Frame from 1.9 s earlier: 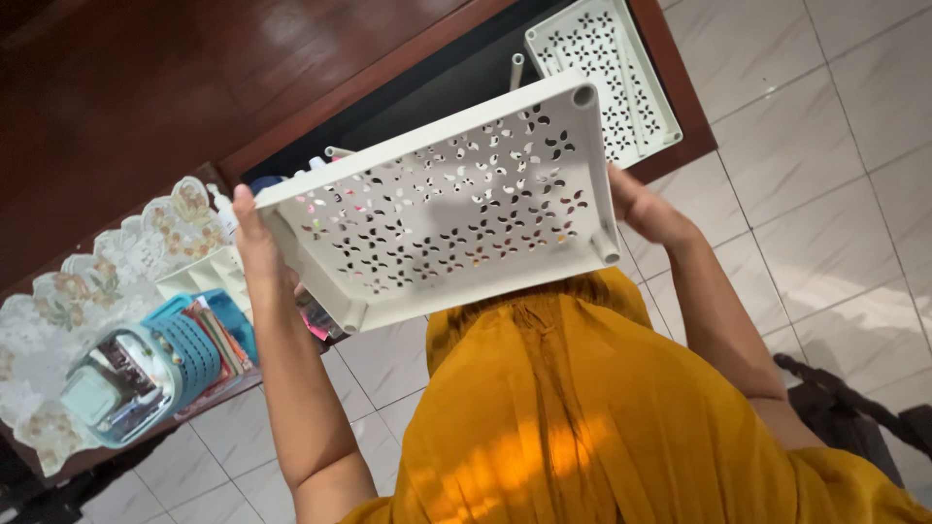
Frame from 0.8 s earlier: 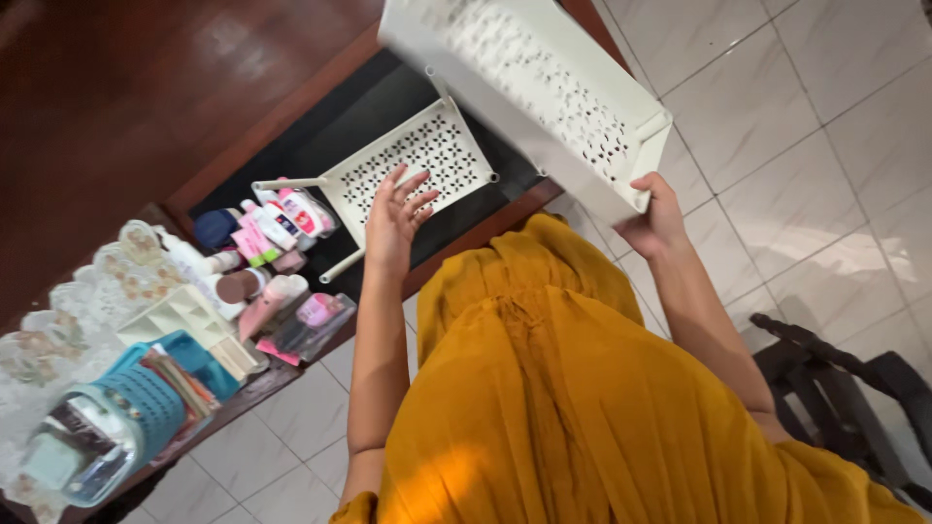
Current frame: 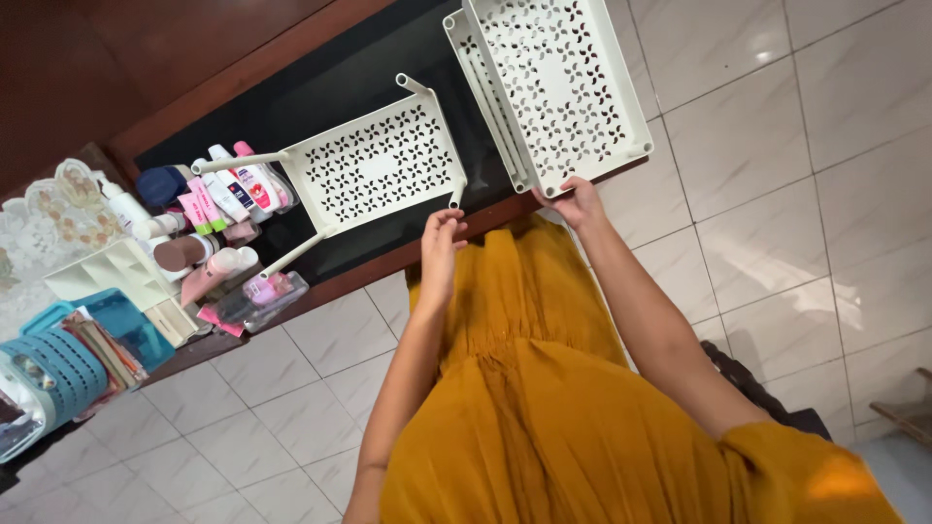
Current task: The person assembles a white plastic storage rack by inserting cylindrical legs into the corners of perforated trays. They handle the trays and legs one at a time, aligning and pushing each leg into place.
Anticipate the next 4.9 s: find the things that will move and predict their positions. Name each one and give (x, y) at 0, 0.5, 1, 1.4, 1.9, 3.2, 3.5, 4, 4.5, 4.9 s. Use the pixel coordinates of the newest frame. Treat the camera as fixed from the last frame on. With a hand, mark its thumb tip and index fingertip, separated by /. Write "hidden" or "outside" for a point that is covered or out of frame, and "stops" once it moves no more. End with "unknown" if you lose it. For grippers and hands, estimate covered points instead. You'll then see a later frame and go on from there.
white perforated tray: (555, 79) (537, 70) (530, 74) (516, 116) stops
white perforated tray with legs: (377, 166) (377, 166) (377, 166) (377, 166) (379, 159) (297, 282) (364, 294) (343, 289) (399, 266) (367, 267)
white cylindrical leg: (457, 194) (457, 194) (457, 194) (457, 194) (467, 190) (366, 254) (395, 282) (413, 203) (427, 247) (442, 238)
white cylindrical leg: (415, 87) (415, 87) (415, 87) (415, 87) (424, 73) (333, 208) (463, 274) (506, 259) (549, 244) (536, 316)
left hand: (450, 221)/(458, 214) (437, 236)/(442, 229) (431, 247)/(430, 239) (404, 272)/(402, 263) (395, 282)/(393, 274) (352, 354)/(348, 348) (375, 399)/(366, 380) (417, 358)/(407, 340) (369, 364)/(382, 336) (302, 408)/(329, 313)
right hand: (562, 184)/(552, 162) (546, 171)/(542, 158) (540, 172)/(535, 173) (475, 196)/(504, 158) (452, 191)/(456, 190) (368, 332)/(386, 336) (421, 307)/(420, 353) (417, 245)/(436, 277) (461, 241)/(433, 306) (465, 233)/(442, 277)

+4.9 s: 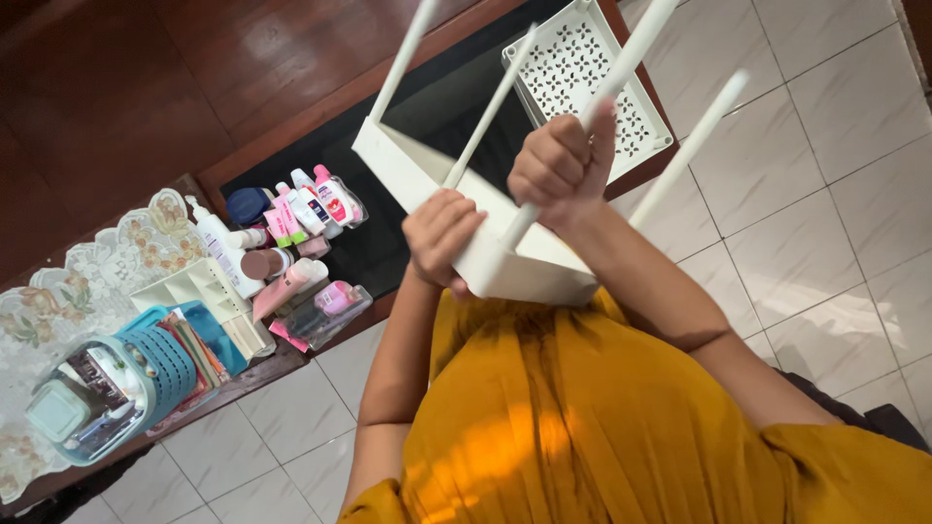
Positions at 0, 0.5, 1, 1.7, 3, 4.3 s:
white perforated tray with legs: (473, 218) (362, 147) (392, 164) (365, 199) (354, 179) (337, 184)
white cylindrical leg: (590, 116) (610, 125) (619, 201) (599, 179) (605, 195) (571, 150)
white cylindrical leg: (687, 150) hidden hidden (549, 195) (550, 200) (548, 157)
left hand: (471, 277)/(480, 210) (497, 273)/(477, 200) (512, 305)/(493, 240) (492, 308)/(466, 252) (499, 306)/(474, 253) (482, 282)/(452, 237)
right hand: (617, 99)/(584, 160) (638, 233)/(635, 233) (567, 290)/(581, 268) (541, 286)/(543, 261) (532, 304)/(553, 282) (530, 246)/(503, 228)

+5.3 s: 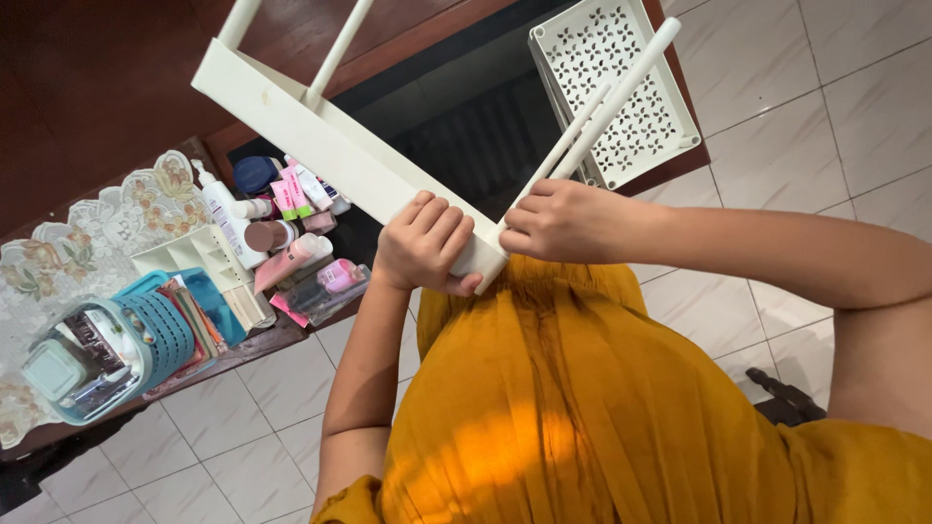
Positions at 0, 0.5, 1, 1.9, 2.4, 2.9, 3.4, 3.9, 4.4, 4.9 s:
white perforated tray with legs: (347, 163) (350, 164) (349, 165) (354, 173) (351, 176) (346, 178) (346, 181) (345, 187) (353, 192) (378, 204)
white cylindrical leg: (588, 134) (589, 135) (588, 142) (584, 130) (581, 134) (582, 138) (583, 142) (577, 146) (601, 124) (657, 53)
white cylindrical leg: (562, 146) (564, 145) (559, 150) (556, 148) (555, 147) (548, 154) (544, 160) (539, 167) (549, 161) (558, 144)
left hand: (488, 265)/(461, 221) (488, 265)/(463, 222) (490, 268)/(463, 224) (490, 264)/(464, 222) (492, 264)/(463, 225) (495, 266)/(463, 228) (500, 269)/(466, 232) (500, 273)/(467, 235) (497, 271)/(460, 236) (481, 268)/(447, 243)
right hand: (530, 235)/(529, 234) (528, 231)/(521, 228) (537, 227)/(535, 223) (532, 219)/(521, 212) (540, 216)/(520, 209) (540, 223)/(518, 216) (548, 220)/(521, 214) (543, 223)/(516, 215) (564, 179)/(564, 161) (663, 31)/(664, 13)

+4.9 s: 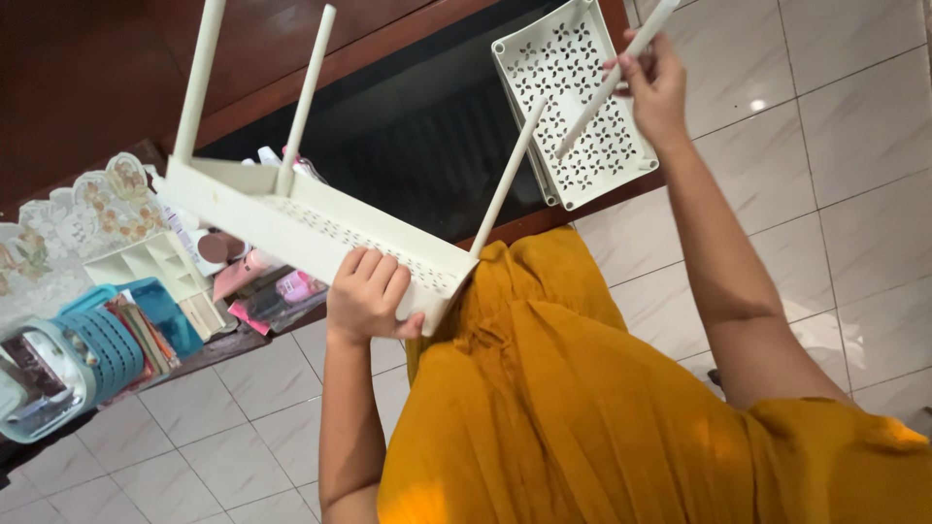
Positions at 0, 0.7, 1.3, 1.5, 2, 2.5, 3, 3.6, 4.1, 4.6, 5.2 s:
white perforated tray with legs: (320, 240) (389, 187) (402, 177) (412, 192) (428, 239) (418, 260) (398, 282) (354, 288) (367, 272) (364, 330) (317, 329)
white cylindrical leg: (617, 76) (543, 118) (526, 123) hidden hidden hidden hidden hidden hidden hidden hidden
white cylindrical leg: (508, 178) (546, 77) (554, 69) (550, 80) (541, 123) (481, 170) (487, 187) (508, 219) (582, 238) (510, 246) (521, 250)
left hand: (429, 304)/(396, 276) (392, 276)/(377, 245) (373, 251)/(372, 235) (369, 271)/(372, 246) (312, 284)/(344, 253) (456, 308)/(452, 302) (461, 325)/(453, 322) (417, 341)/(414, 339) (467, 341)/(456, 348) (407, 413)/(414, 371) (372, 386)/(373, 363)
right hand: (623, 54)/(625, 35) (527, 115)/(540, 102) (527, 114)/(534, 101) (557, 103)/(545, 111) (539, 142)/(530, 179) (476, 197)/(487, 234) (458, 212)/(491, 244) (475, 259)/(495, 230) (523, 346)/(526, 328) (439, 329)/(495, 315) (439, 322)/(479, 313)

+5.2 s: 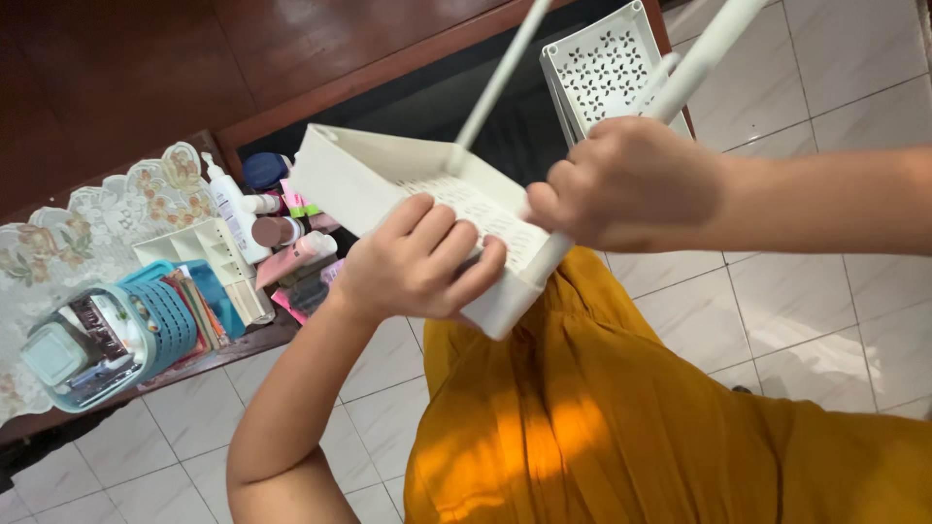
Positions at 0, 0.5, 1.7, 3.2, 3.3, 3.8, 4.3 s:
white perforated tray with legs: (437, 211) (422, 230) (475, 258) (425, 234) (426, 242) (543, 287) (413, 254)
white cylindrical leg: (648, 124) (689, 134) (738, 127) (654, 193) (652, 187) (613, 154) (638, 180)
left hand: (487, 271)/(498, 237) (492, 300)/(477, 283) (518, 316)/(501, 305) (490, 341)/(489, 290) (489, 348)/(485, 289) (507, 364)/(491, 281) (496, 331)/(486, 302)
right hand: (552, 212)/(595, 199) (557, 226)/(654, 210) (585, 246)/(705, 220) (588, 258)/(621, 239) (577, 244)/(620, 221) (530, 192)/(622, 165) (594, 261)/(621, 234)

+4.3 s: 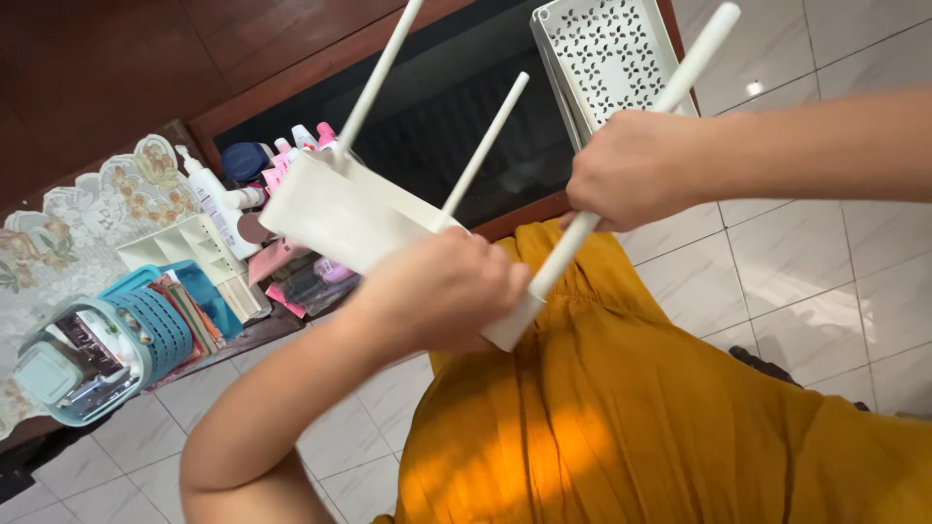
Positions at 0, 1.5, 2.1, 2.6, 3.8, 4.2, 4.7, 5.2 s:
white perforated tray with legs: (396, 240) (434, 240) (427, 246) (427, 238) (534, 284) (423, 235) (465, 250) (456, 239)
white cylindrical leg: (633, 148) (611, 124) (632, 122) (594, 118) (564, 137) (617, 111) (594, 127) (616, 117)
left hand: (489, 316)/(477, 288) (486, 343)/(471, 286) (494, 349)/(483, 289) (484, 353)/(466, 296) (482, 353)/(454, 288) (513, 330)/(500, 283) (501, 345)/(476, 299) (525, 334)/(506, 286)
right hand: (588, 237)/(616, 207) (527, 180)/(609, 151) (588, 176)/(623, 164) (516, 186)/(593, 151) (458, 228)/(544, 195) (589, 195)/(610, 173) (500, 210)/(575, 183) (584, 181)/(612, 172)

